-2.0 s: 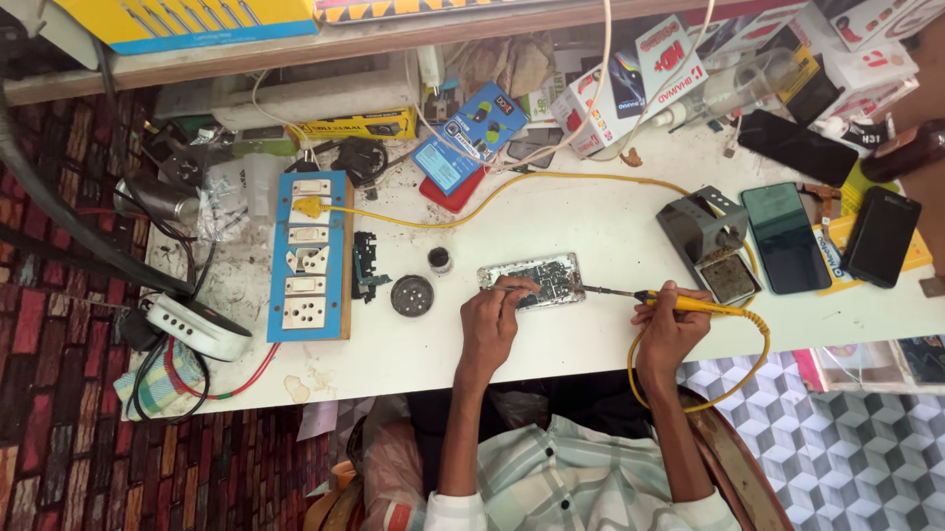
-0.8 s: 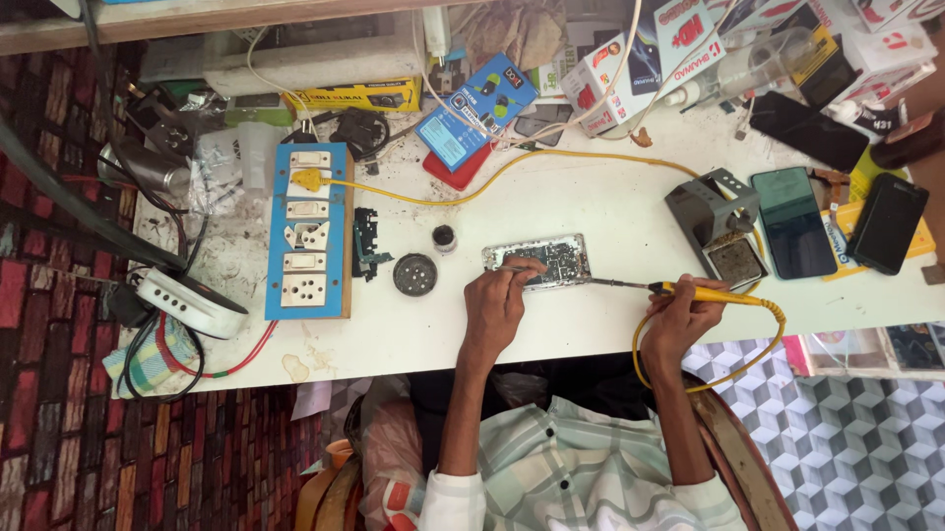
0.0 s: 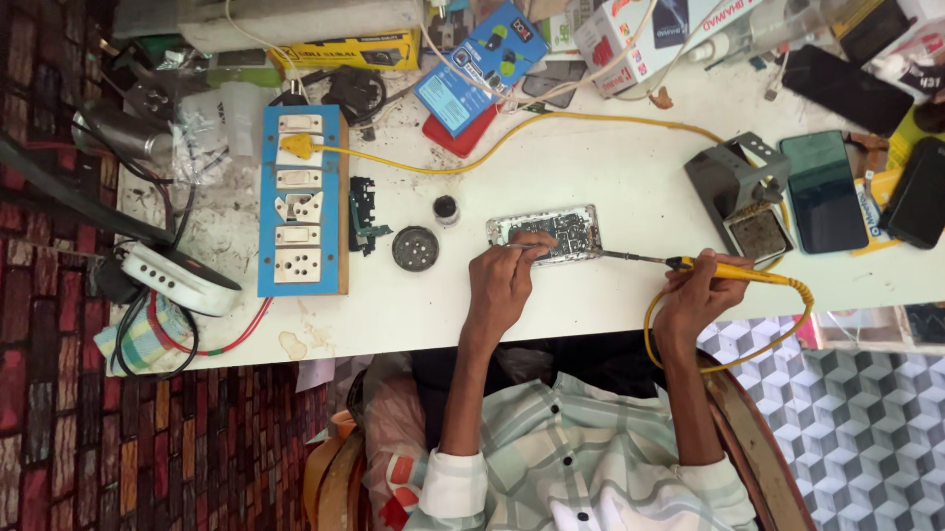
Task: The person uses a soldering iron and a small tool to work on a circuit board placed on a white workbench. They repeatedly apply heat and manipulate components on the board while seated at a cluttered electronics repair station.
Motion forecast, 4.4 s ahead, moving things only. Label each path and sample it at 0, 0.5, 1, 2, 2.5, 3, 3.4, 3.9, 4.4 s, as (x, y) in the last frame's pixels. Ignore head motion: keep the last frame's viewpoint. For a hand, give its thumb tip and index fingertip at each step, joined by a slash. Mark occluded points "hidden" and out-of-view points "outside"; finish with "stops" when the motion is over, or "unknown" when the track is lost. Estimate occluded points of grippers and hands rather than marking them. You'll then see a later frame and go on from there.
left hand: (534, 248)/(539, 255) (534, 246)/(538, 255) (534, 243)/(533, 254) (531, 244)/(537, 253) (531, 244)/(534, 243) (528, 243)/(536, 227) (532, 247)/(535, 228) (536, 243)/(539, 239) (534, 244)/(540, 248)

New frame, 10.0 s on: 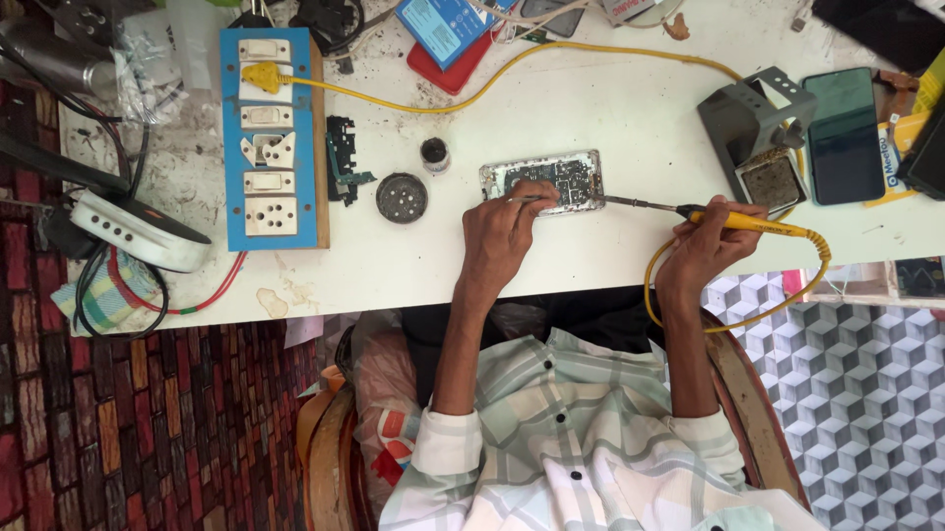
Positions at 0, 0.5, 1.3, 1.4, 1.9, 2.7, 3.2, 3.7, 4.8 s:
yellow soldering iron: (716, 217) (716, 214) (711, 215) (711, 216) (709, 219) (718, 213) (711, 212) (706, 205) (702, 201)
left hand: (543, 198)/(547, 193) (547, 196)/(551, 190) (549, 200)/(552, 194) (549, 199)/(552, 194) (552, 202)/(553, 196) (542, 199)/(548, 205) (544, 199)/(548, 195) (543, 200)/(549, 197) (504, 199)/(520, 183)
right hand: (723, 197)/(723, 210) (723, 193)/(723, 209) (719, 196)/(719, 210) (716, 196)/(718, 211) (715, 196)/(717, 212) (725, 190)/(721, 205) (717, 190)/(715, 204) (711, 188)/(709, 201) (692, 177)/(700, 191)

